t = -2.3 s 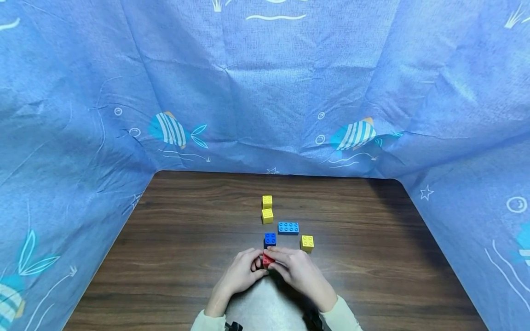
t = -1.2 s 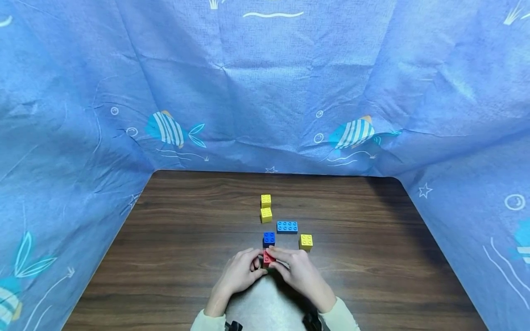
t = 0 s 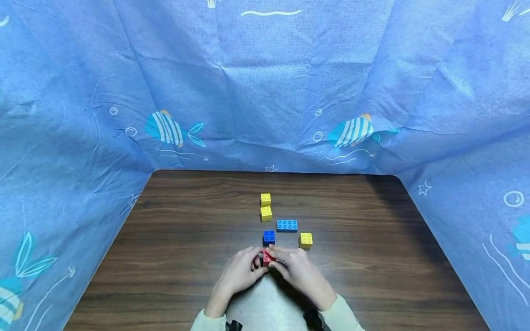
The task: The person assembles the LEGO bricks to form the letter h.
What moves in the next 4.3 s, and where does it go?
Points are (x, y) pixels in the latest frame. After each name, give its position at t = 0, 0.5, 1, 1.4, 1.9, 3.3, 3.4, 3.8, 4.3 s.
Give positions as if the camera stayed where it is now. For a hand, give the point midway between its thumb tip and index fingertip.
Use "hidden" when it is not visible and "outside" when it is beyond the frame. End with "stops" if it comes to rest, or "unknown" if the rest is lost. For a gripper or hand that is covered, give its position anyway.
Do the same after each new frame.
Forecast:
red square brick: (268, 257) (268, 257) (269, 256) (269, 256) (270, 258) (215, 241) stops
left hand: (266, 268) (266, 267) (267, 266) (267, 266) (266, 267) (211, 246) (211, 240) (241, 230) (267, 241)
right hand: (268, 259) (267, 260) (297, 242) (305, 244) stops

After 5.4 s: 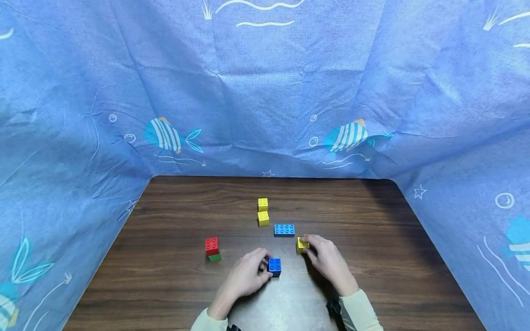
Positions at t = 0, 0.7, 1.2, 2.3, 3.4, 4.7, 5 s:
dark blue square brick: (274, 267) (276, 271) (277, 271) (273, 272) (276, 277) stops
yellow square brick: (302, 245) (302, 244) (293, 248) (280, 267) stops
right hand: (305, 248) (304, 248) (293, 251) (280, 271) stops

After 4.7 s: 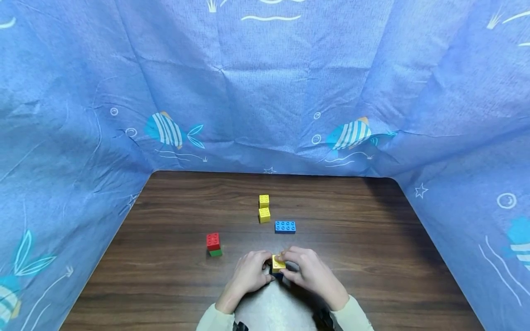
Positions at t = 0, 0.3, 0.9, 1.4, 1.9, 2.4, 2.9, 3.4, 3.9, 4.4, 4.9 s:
green square brick: (215, 253) (215, 253) (215, 253) (215, 253) (215, 253) (215, 253) (215, 253) (215, 253) (224, 253) (261, 263) (274, 266)
red square brick: (213, 241) (213, 241) (213, 241) (213, 241) (213, 241) (213, 241) (213, 241) (213, 241) (221, 242) (258, 251) (273, 255)
dark blue square brick: (277, 275) (278, 275) (277, 276) (278, 274) (296, 262) (301, 263) stops
yellow square brick: (278, 263) (279, 264) (279, 265) (279, 263) (299, 252) (306, 252) stops
left hand: (272, 275) (273, 275) (274, 276) (275, 272) (272, 273) (269, 273) (260, 259) (210, 240) (220, 245) (259, 255) (273, 259)
right hand: (280, 269) (280, 269) (279, 270) (279, 266) (298, 255) (305, 256) (306, 256) (306, 256) (306, 256) stops

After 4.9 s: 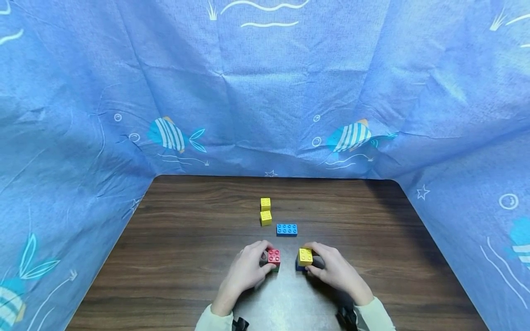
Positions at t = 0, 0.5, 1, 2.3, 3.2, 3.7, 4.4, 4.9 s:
green square brick: (276, 268) (278, 268) (278, 269) (279, 268) (287, 268) stops
red square brick: (274, 257) (276, 257) (276, 258) (277, 257) (284, 258) (285, 259) stops
long light blue brick: (287, 230) (287, 230) (287, 230) (287, 228) (294, 248) stops
left hand: (274, 260) (276, 261) (276, 262) (278, 260) (285, 257) (286, 256) (289, 257) (290, 251)
right hand: (305, 261) (307, 237) (294, 223) (287, 229) (295, 253) stops

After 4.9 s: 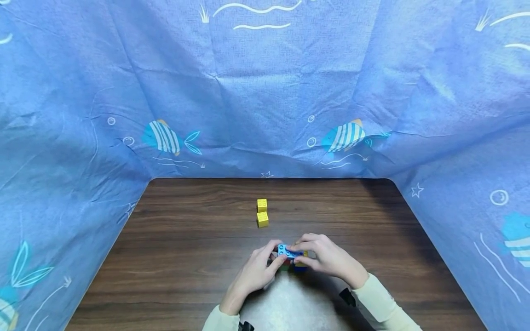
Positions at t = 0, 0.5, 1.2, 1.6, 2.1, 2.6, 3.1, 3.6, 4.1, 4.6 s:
left hand: (286, 252) (287, 253) (287, 254) (286, 255) (287, 256) (287, 257) (286, 255) (262, 217) stops

